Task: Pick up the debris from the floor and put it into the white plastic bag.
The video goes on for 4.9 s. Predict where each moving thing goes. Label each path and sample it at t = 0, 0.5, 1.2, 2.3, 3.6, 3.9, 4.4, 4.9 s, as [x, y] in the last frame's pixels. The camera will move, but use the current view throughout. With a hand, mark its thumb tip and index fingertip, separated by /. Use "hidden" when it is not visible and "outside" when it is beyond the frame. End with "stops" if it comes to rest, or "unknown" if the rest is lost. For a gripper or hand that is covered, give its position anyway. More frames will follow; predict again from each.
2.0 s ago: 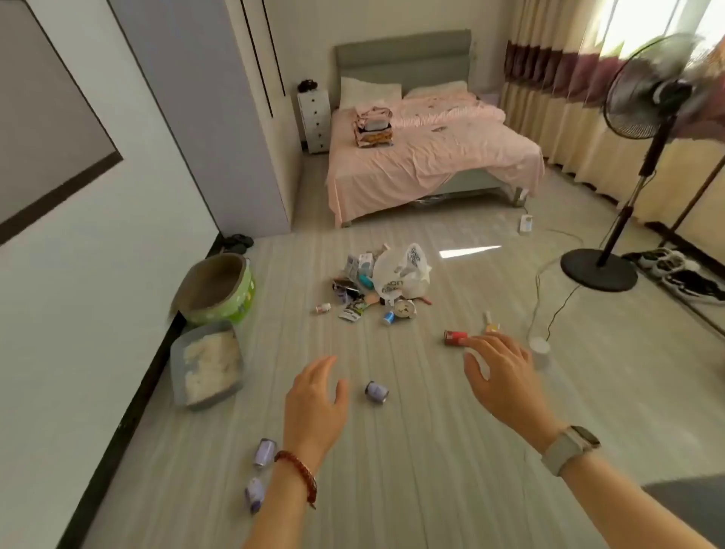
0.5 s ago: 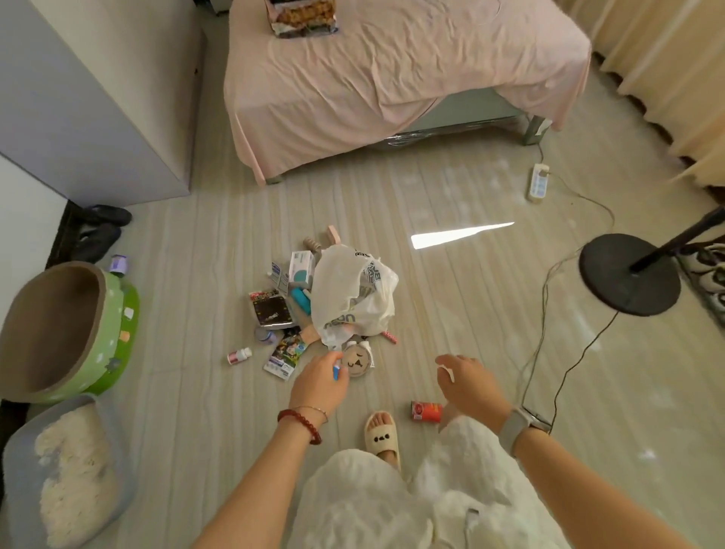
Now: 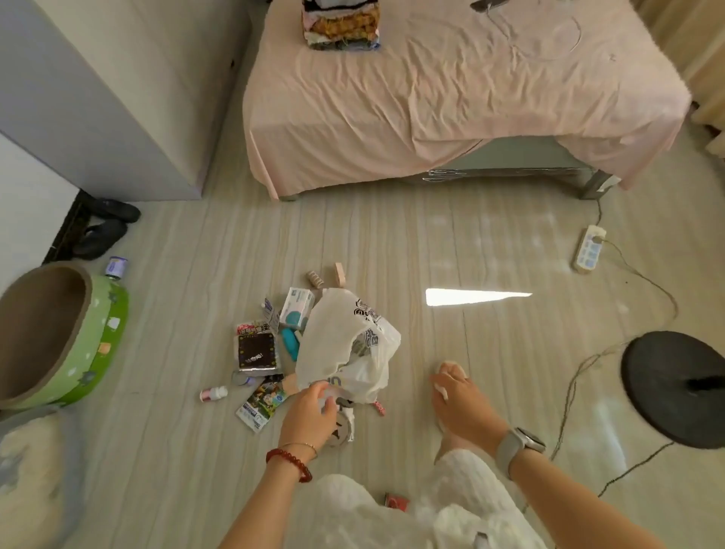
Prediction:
white plastic bag: [346, 344] [346, 344] [347, 336] [404, 345] [409, 342] [392, 340] [387, 331] [390, 337]
left hand: [331, 394]/[329, 380] [377, 300]/[366, 296] [353, 335]/[345, 332] [359, 342]/[362, 344] [368, 347]/[370, 351] [359, 351]/[354, 355] [384, 347]/[363, 335] [387, 369]/[377, 343]
right hand: [433, 390]/[427, 378] [443, 279]/[434, 270] [391, 335]/[386, 318] [385, 312]/[384, 311] [385, 312]/[384, 312] [393, 331]/[382, 329] [390, 324]/[370, 317] [412, 317]/[386, 320]

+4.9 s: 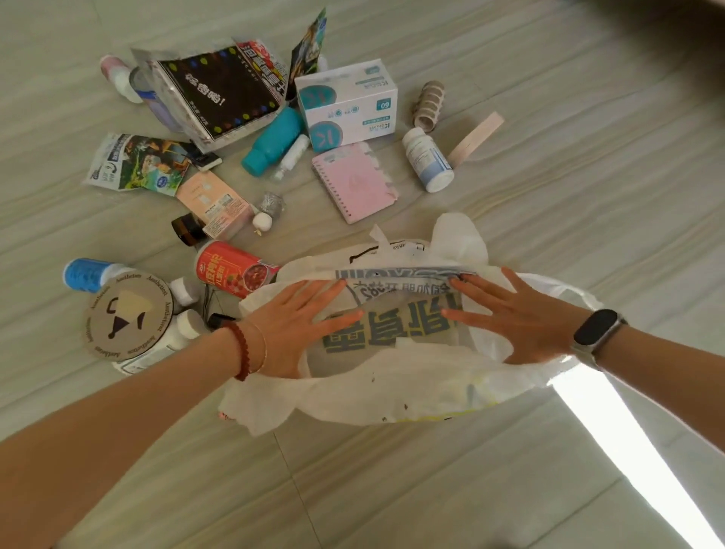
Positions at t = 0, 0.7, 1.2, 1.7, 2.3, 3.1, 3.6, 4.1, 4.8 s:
white plastic bag: [402, 334] [414, 330] [428, 342] [428, 342] [428, 342] [428, 342] [431, 325] [422, 311] [431, 319]
red food can: [234, 269] [234, 269] [234, 269] [234, 269] [222, 247] [445, 322] [431, 312] stops
pink leopard-print stick: [227, 377] [227, 377] [227, 377] [227, 377] [158, 334] [391, 316] [368, 298] stops
black squeeze tube: [222, 323] [222, 323] [222, 323] [222, 323] [222, 323] [222, 323] [222, 323] [222, 323] [250, 361]
green pump bottle: hidden hidden hidden [257, 319] [257, 319] hidden hidden hidden [268, 335]
left hand: [321, 369]/[364, 305] [362, 381]/[364, 294] [275, 295]/[283, 271] [231, 335]/[230, 318] [183, 330]/[169, 315] [360, 338]/[365, 324] [352, 295]/[350, 257] [349, 264]/[351, 243] [236, 373]/[235, 344]
right hand: [488, 363]/[440, 299] [455, 369]/[444, 285] [349, 287]/[329, 256] [304, 292]/[305, 294] [230, 272]/[246, 226] [462, 365]/[470, 305] [453, 299]/[454, 260] [437, 259]/[435, 240] [276, 356]/[277, 335]

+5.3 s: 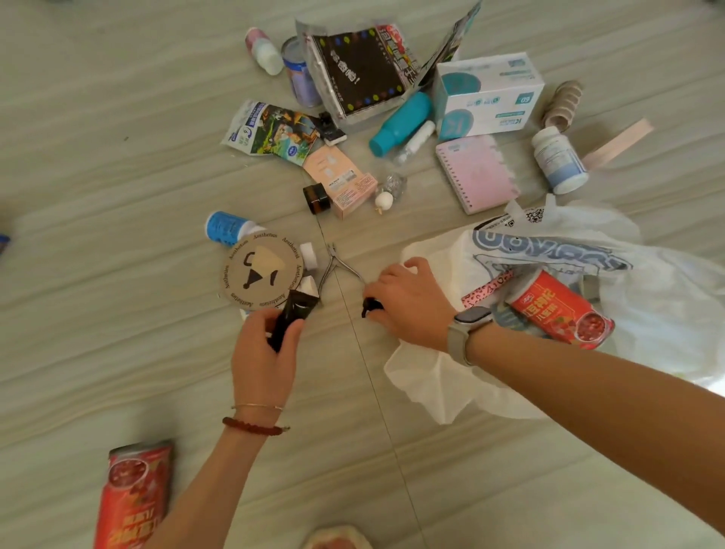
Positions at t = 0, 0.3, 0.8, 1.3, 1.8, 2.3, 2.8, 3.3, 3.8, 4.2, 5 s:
black squeeze tube: [292, 318] [358, 235] [526, 345] [480, 318] stops
green pump bottle: [373, 306] [448, 241] [636, 329] [600, 311] stops
round lion-face coaster: [262, 271] [262, 271] [262, 271] [262, 271] [276, 284] [222, 276] [528, 323] [506, 364] [491, 345] stops
metal cuticle nippers: [336, 265] [336, 265] [336, 265] [336, 265] [336, 265] [325, 273] [566, 280] [617, 278] hidden hidden [610, 280]
white bottle with pale blue label: [280, 310] [280, 310] [280, 310] [280, 310] [280, 310] [280, 310] [280, 310] [280, 310] [281, 317] [252, 346] [541, 359]
white bottle with dark blue and yellow label: [307, 256] [307, 256] [307, 256] [307, 256] [307, 256] [307, 256] [307, 256] [307, 256] [307, 256] [292, 278] [646, 328]
left hand: [298, 317]/[284, 309] [378, 234]/[355, 230] [530, 337]/[527, 315] [384, 278]/[380, 265] [300, 317]/[271, 270] [218, 280]/[216, 277] [517, 325]/[530, 315] [508, 360]/[511, 338] [295, 340]/[263, 306] [268, 355]/[237, 342] [544, 385]/[535, 339]
right hand: [367, 303]/[368, 295] [473, 204]/[476, 177] [630, 280]/[617, 277] [483, 278]/[463, 257] [342, 275]/[349, 257] [332, 262]/[338, 257] [586, 274]/[581, 275] [622, 272]/[604, 263] [329, 270]/[303, 233] [307, 289]/[301, 254] [667, 309]/[672, 274]

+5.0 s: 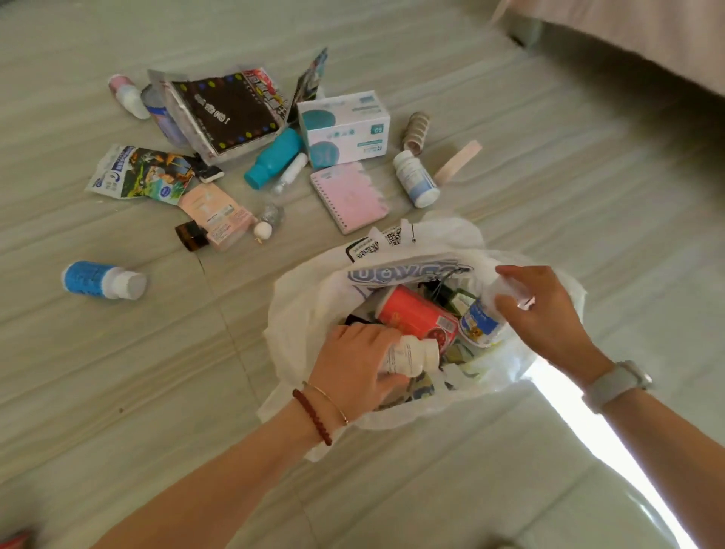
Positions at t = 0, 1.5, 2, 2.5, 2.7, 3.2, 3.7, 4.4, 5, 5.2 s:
white bottle with pale blue label: [406, 357] [382, 385] stops
white bottle with dark blue and yellow label: [489, 314] [469, 353] stops
blue bottle with white cap: [103, 281] [103, 281] [109, 275] [115, 290] [220, 282] [369, 347] [355, 347] stops
small translucent pink case: [229, 226] [229, 226] [229, 226] [234, 240] [316, 253] [428, 364] stops
small dark brown jar: [191, 235] [191, 235] [191, 235] [191, 235] [191, 235] [191, 235] [198, 233] [209, 253] [377, 319] [364, 309]
small glass bottle with white cap: [267, 223] [267, 223] [267, 223] [267, 223] [267, 223] [267, 223] [267, 223] [278, 224] [414, 331] [416, 339]
left hand: [406, 380]/[397, 340] [338, 310]/[338, 301] [132, 297]/[120, 251] [145, 285]/[116, 264] [242, 292]/[228, 250] [372, 366]/[368, 327] [203, 241]/[179, 202] [214, 254]/[192, 232] [381, 330]/[376, 297] [359, 350]/[360, 310]
right hand: [493, 295]/[493, 265] [404, 281]/[407, 266] [237, 241]/[212, 199] [217, 231]/[219, 206] [304, 233]/[300, 220] [399, 301]/[402, 304] [294, 233]/[300, 211] [277, 229]/[288, 227] [419, 325]/[418, 313] [427, 339]/[434, 329]

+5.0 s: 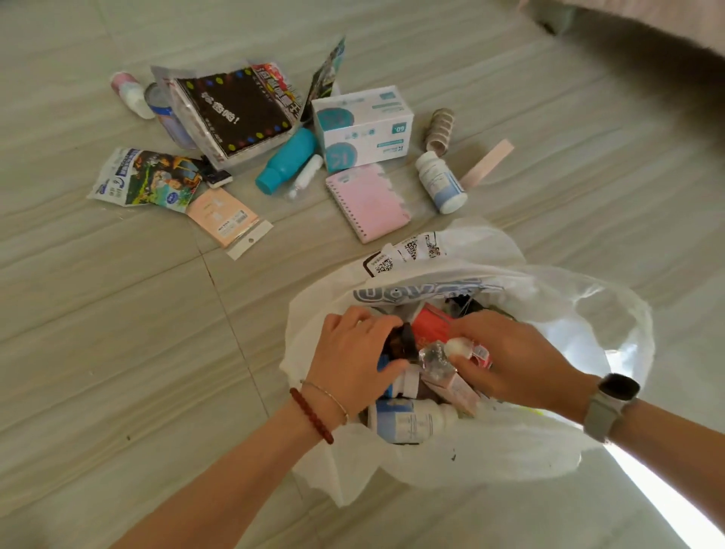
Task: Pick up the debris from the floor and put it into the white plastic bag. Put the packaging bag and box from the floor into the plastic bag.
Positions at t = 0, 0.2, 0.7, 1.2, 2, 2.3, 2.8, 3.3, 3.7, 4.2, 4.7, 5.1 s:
white plastic bag: [459, 362] [459, 362] [459, 362] [459, 362] [459, 362] [459, 362] [444, 369] [444, 352] [440, 355] [447, 350] [457, 343] [450, 336]
small dark brown jar: [401, 343] [386, 329] [395, 313] stops
small glass bottle with white cap: [443, 358] [444, 365] [436, 390] [436, 390] [436, 390] [436, 390] hidden hidden hidden hidden hidden hidden
pink spiral notebook: [368, 201] [368, 201] [368, 201] [354, 224] [350, 192] [424, 322] [415, 359] stops
white bottle with pale blue label: [441, 182] [441, 182] [441, 182] [444, 185] [508, 230] [530, 318] [483, 303] [471, 287] [445, 278] stops
left hand: [408, 358]/[401, 319] [381, 376]/[381, 332] [368, 230]/[364, 200] [365, 229]/[343, 227] [335, 199]/[310, 168] [410, 310]/[406, 273] [407, 320]/[393, 275] [364, 227]/[360, 231] [359, 226]/[354, 231] [390, 248]/[381, 214] [390, 328]/[366, 278] unknown
right hand: [452, 355]/[448, 339] [460, 369]/[466, 356] [465, 211]/[470, 187] [433, 202]/[456, 186] [527, 240]/[534, 214] [545, 324]/[536, 295] [515, 317]/[505, 300] [504, 322]/[501, 296] [463, 251]/[458, 226] [474, 247]/[467, 212] [500, 307]/[494, 281] [657, 310]/[558, 233]

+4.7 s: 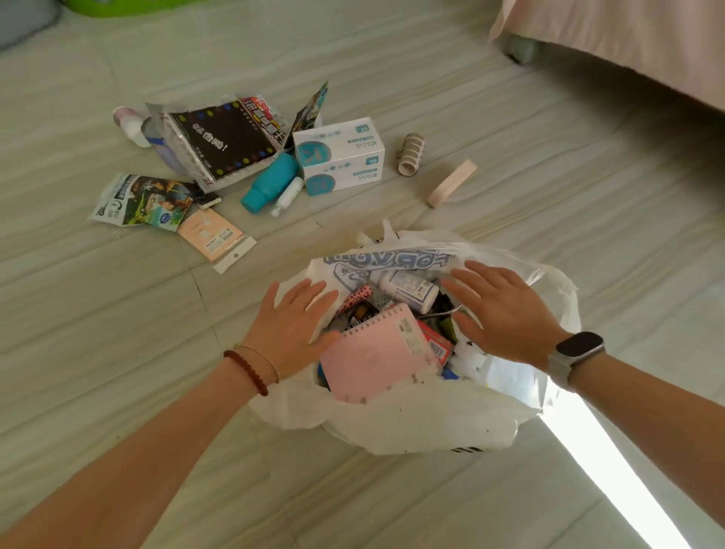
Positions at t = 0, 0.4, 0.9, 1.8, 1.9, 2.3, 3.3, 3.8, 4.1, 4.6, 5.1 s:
white plastic bag: [419, 345] [412, 339] [412, 339] [412, 339] [412, 339] [412, 339] [412, 339] [412, 339] [412, 339] [387, 336] [381, 322]
teal bottle: [270, 183] [270, 183] [270, 183] [270, 183] [270, 183] [270, 183] [270, 149] [423, 319] [434, 312] [438, 271] hidden
black and silver snack packet: [222, 139] [222, 139] [222, 139] [222, 139] [222, 139] [232, 135] [252, 65] [368, 244] [373, 245] [452, 370] [402, 319]
left hand: [349, 330]/[334, 287] outside unknown
right hand: [452, 311]/[451, 288] [412, 286]/[402, 241] unknown

